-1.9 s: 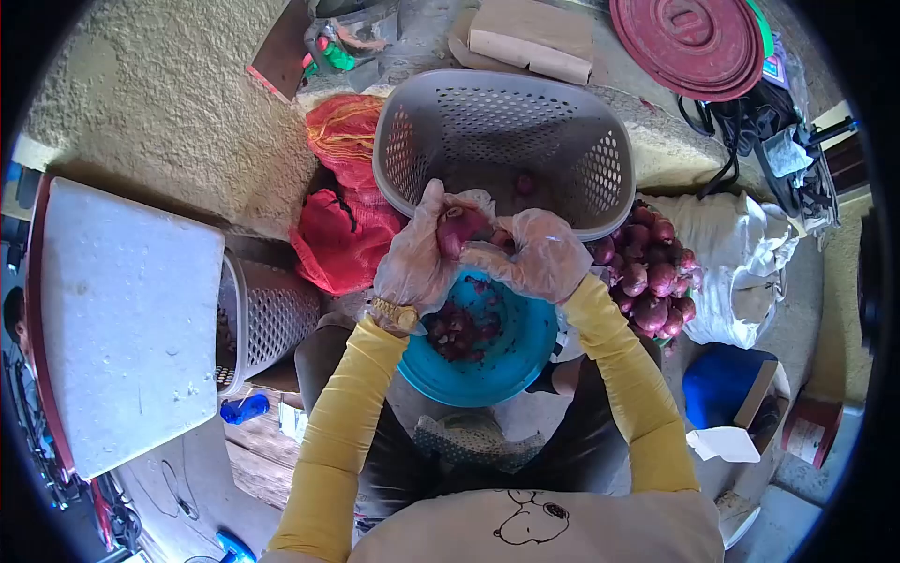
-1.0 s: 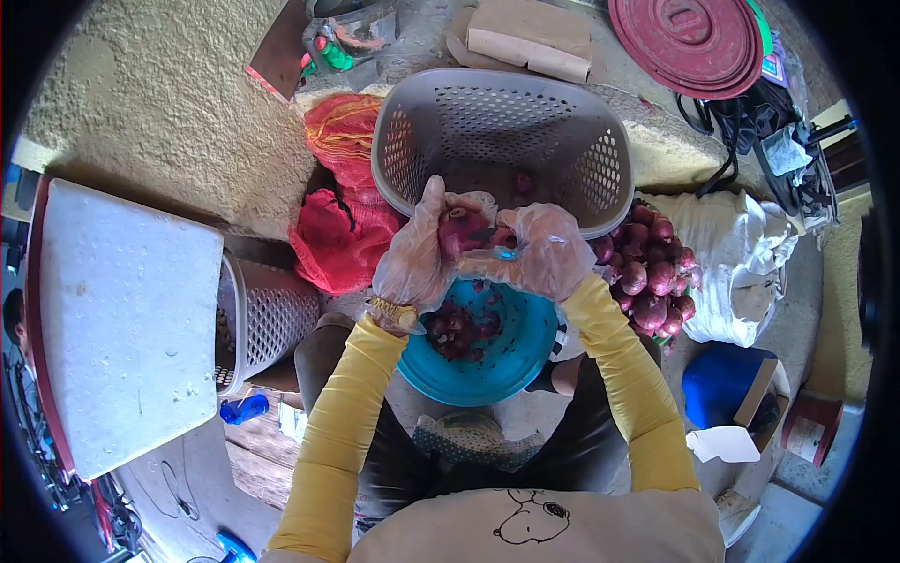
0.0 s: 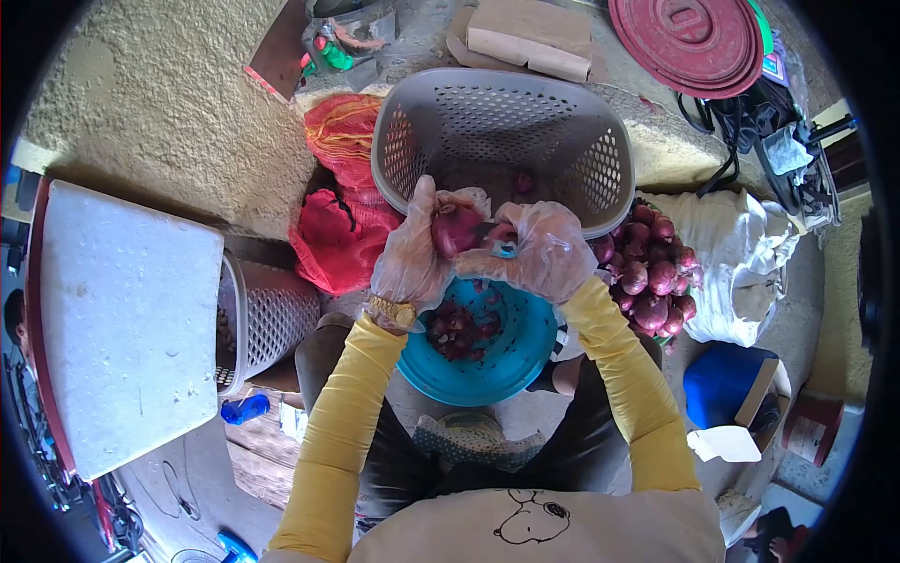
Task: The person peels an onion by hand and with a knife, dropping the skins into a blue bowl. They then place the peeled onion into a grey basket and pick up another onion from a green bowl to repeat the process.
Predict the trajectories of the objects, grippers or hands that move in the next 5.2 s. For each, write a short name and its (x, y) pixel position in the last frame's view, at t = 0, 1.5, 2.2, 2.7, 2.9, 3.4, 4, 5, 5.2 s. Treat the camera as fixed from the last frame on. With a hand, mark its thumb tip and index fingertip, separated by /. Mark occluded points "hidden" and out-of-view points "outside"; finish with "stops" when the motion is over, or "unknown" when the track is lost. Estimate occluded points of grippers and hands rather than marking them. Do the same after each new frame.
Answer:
red onion: (457, 231) (466, 231) (467, 236) (468, 238) (467, 236) (440, 221) (458, 232) stops
small knife with blue and pink handle: (502, 239) (505, 236) (505, 243) (503, 249) (502, 256) (494, 296) (500, 245) (500, 263) (505, 246)
left hand: (415, 181)/(470, 200) (468, 231)/(475, 190) (448, 189)/(487, 205) (451, 194)/(487, 210) (445, 193)/(484, 209) (401, 179)/(450, 189) (420, 181)/(473, 199) (431, 185)/(475, 201) (431, 184)/(482, 205)
right hand: (465, 273)/(502, 226) (472, 264)/(502, 220) (477, 269)/(504, 226) (472, 264)/(499, 246) (471, 269)/(502, 253) (461, 318)/(492, 293) (467, 277)/(502, 229) (470, 287)/(496, 247) (474, 280)/(501, 230)

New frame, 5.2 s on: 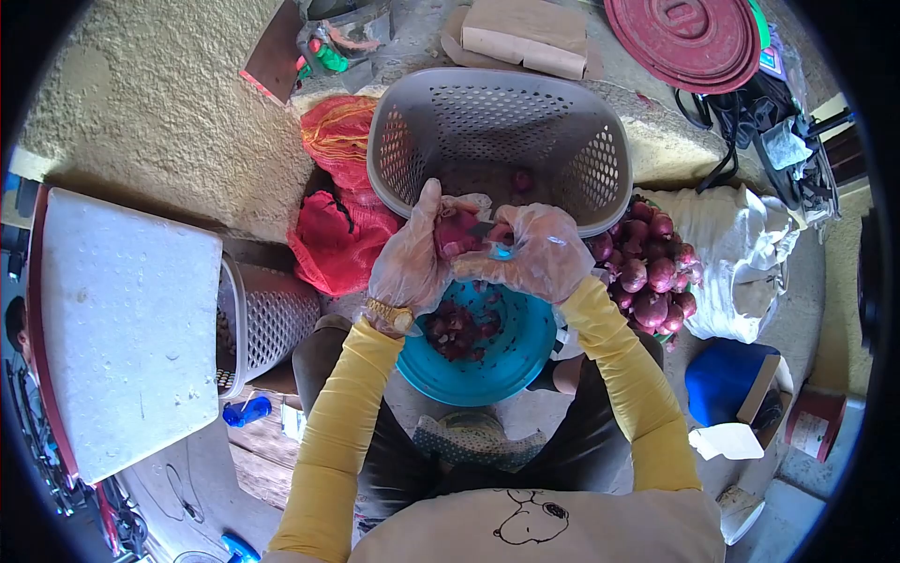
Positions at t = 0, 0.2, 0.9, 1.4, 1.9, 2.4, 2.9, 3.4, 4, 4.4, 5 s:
small knife with blue and pink handle: (499, 245) (500, 247) (497, 250) (491, 295) (493, 264) (498, 244) (497, 247) (491, 270) (493, 287) (503, 245) (499, 247)
left hand: (423, 184)/(475, 204) (427, 184)/(480, 206) (433, 193)/(464, 205) (402, 184)/(452, 198) (418, 189)/(462, 198) (436, 193)/(480, 205) (438, 194)/(482, 208) (430, 192)/(471, 207) (411, 186)/(453, 195) (429, 191)/(468, 200) (436, 195)/(481, 207)
right hand: (468, 279)/(496, 229) (468, 279)/(494, 221) (464, 270)/(496, 242) (462, 327)/(486, 289) (461, 304)/(489, 262) (473, 271)/(499, 232) (465, 273)/(492, 225) (467, 292)/(494, 257) (475, 325)/(503, 279) (467, 278)/(506, 237) (472, 276)/(490, 227)

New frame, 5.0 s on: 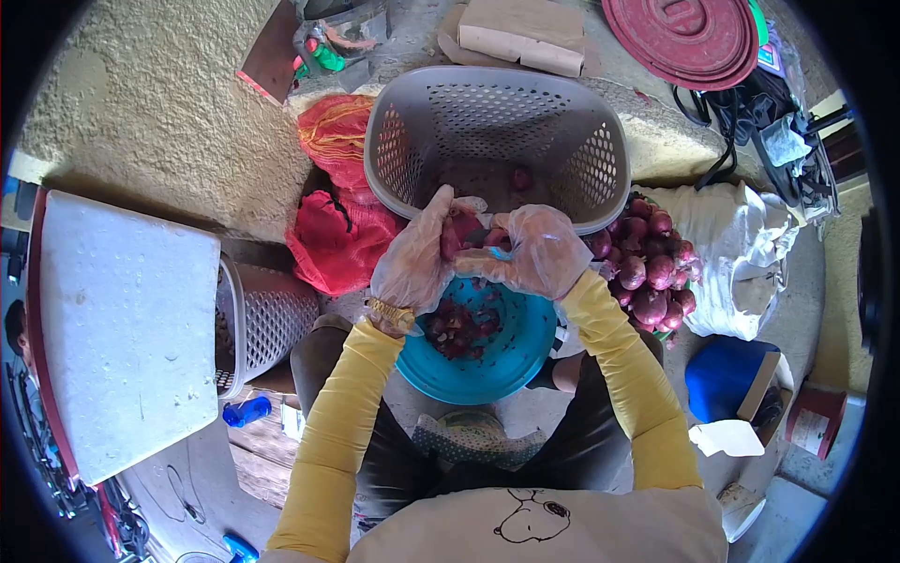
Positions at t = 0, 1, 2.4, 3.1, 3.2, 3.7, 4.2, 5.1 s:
small knife with blue and pink handle: (496, 245) (500, 249) (500, 236) (501, 229) (500, 230) (506, 227) (499, 246) (502, 235)
left hand: (432, 193)/(478, 205) (441, 190)/(486, 206) (453, 214)/(472, 195) (461, 209)/(469, 195) (471, 242)/(467, 190) (446, 207)/(472, 194) (458, 201)/(463, 187) (458, 203)/(488, 204)
right hand: (470, 274)/(487, 225) (472, 274)/(497, 236) (465, 258)/(503, 228) (464, 249)/(506, 231) (464, 249)/(505, 231) (474, 230)/(497, 236) (476, 264)/(502, 241) (475, 253)/(506, 254)

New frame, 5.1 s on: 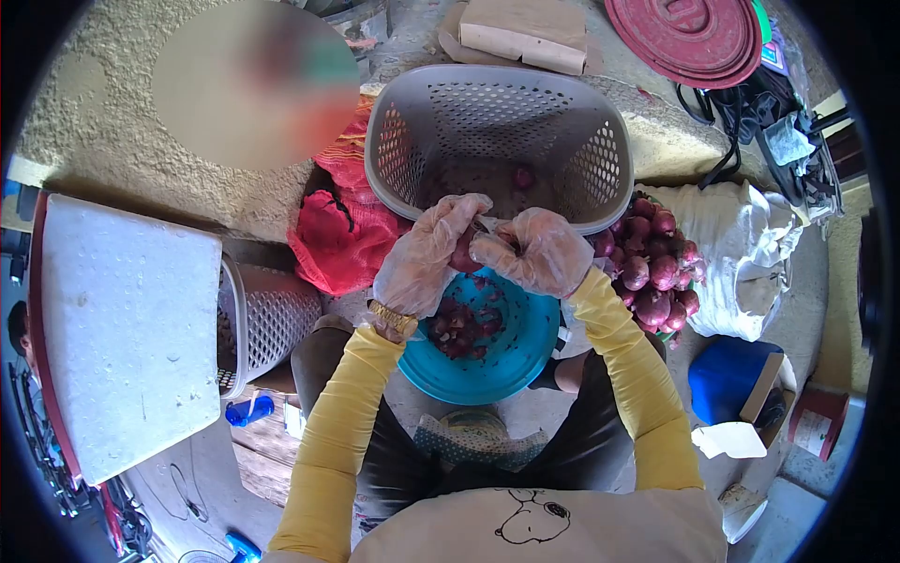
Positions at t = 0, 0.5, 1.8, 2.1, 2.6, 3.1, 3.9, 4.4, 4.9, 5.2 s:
red onion: (464, 248) (459, 239) (462, 239) (461, 238) (463, 239) (457, 236) (446, 223) (462, 229) stops
small knife with blue and pink handle: (503, 236) (491, 279) (502, 247) (500, 246) (502, 244) (493, 265) (488, 291) (505, 230) (504, 224) (506, 223)
left hand: (458, 204)/(489, 205) (449, 205)/(464, 209) (460, 229)/(469, 200) (475, 258)/(459, 190) (478, 261)/(461, 190) (467, 254)/(451, 189) (416, 192)/(458, 193) (438, 201)/(470, 191) stops
right hand: (475, 254)/(508, 255) (470, 293)/(495, 270) (473, 277)/(502, 236) (473, 275)/(496, 234) (474, 271)/(493, 224) (476, 287)/(491, 258) (465, 330)/(493, 289) (469, 255)/(508, 236) (472, 248)/(505, 237) (477, 238)/(499, 244)

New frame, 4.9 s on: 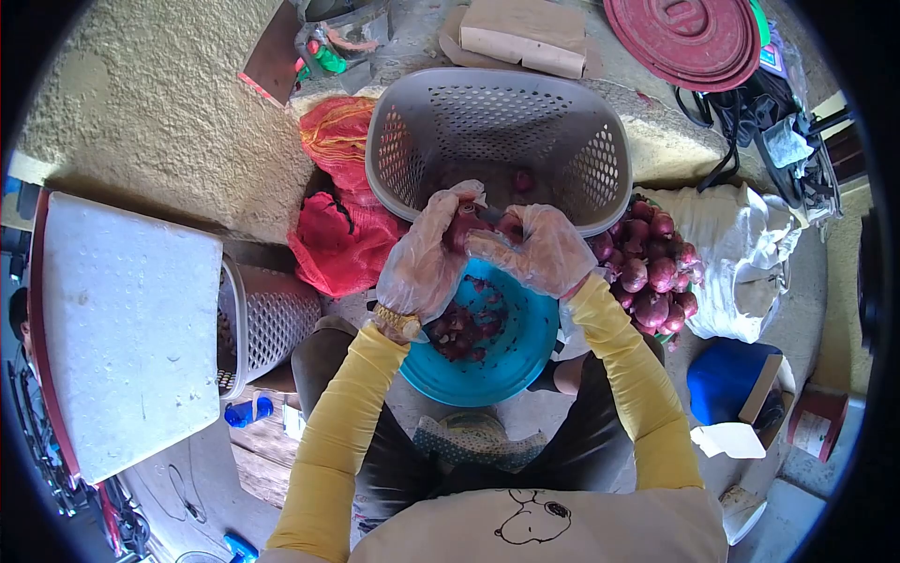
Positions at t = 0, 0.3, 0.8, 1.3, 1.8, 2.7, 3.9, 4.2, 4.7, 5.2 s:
small knife with blue and pink handle: (503, 227) (506, 225) (508, 223) (508, 224) (509, 218) (512, 235) (507, 244) (503, 244) (501, 241) (486, 293)
left hand: (442, 200)/(472, 188) (445, 199)/(473, 188) (464, 208)/(474, 189) (475, 244)/(471, 189) (462, 203)/(476, 184) (453, 203)/(474, 191) (427, 195)/(465, 201) (442, 202)/(483, 211) (441, 206)/(481, 210) (430, 207)/(460, 204)
right hand: (472, 250)/(505, 239) (477, 239)/(499, 246) (479, 239)/(505, 246) (480, 234)/(503, 249) (481, 238)/(511, 230) (485, 250)/(508, 234) (473, 269)/(509, 232) (471, 278)/(503, 236) (472, 262)/(498, 256) (464, 314)/(491, 292)

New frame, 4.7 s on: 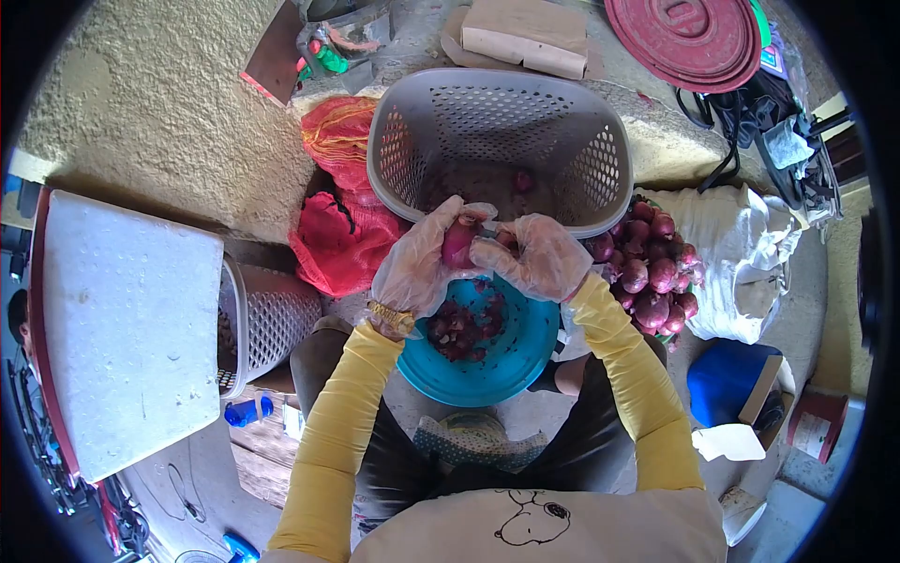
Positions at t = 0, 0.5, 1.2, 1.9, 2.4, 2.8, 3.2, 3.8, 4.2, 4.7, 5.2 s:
red onion: (461, 243) (451, 233) (442, 227) (458, 233) (459, 233) (458, 233) (459, 234) (460, 232) (459, 233) (446, 221) (438, 220)
small knife with blue and pink handle: (502, 241) (487, 293) (484, 306) (499, 245) (495, 250) (499, 244) (498, 247) (497, 253) (500, 244) (493, 288) (482, 303)
left hand: (443, 206)/(483, 210) (431, 207)/(461, 204) (413, 201)/(439, 196) (460, 235)/(466, 203) (463, 244)/(468, 207) (461, 242)/(468, 203) (461, 242)/(469, 207) (461, 232)/(469, 208) (457, 225)/(466, 204) (420, 194)/(452, 193) (402, 190)/(428, 189)
right hand: (474, 262)/(499, 256) (465, 314)/(492, 292) (470, 336)/(492, 300) (473, 266)/(499, 234) (470, 270)/(489, 239) (475, 266)/(505, 236) (477, 269)/(501, 238) (475, 276)/(497, 242) (480, 262)/(505, 232) (474, 309)/(500, 289) (465, 328)/(482, 300)

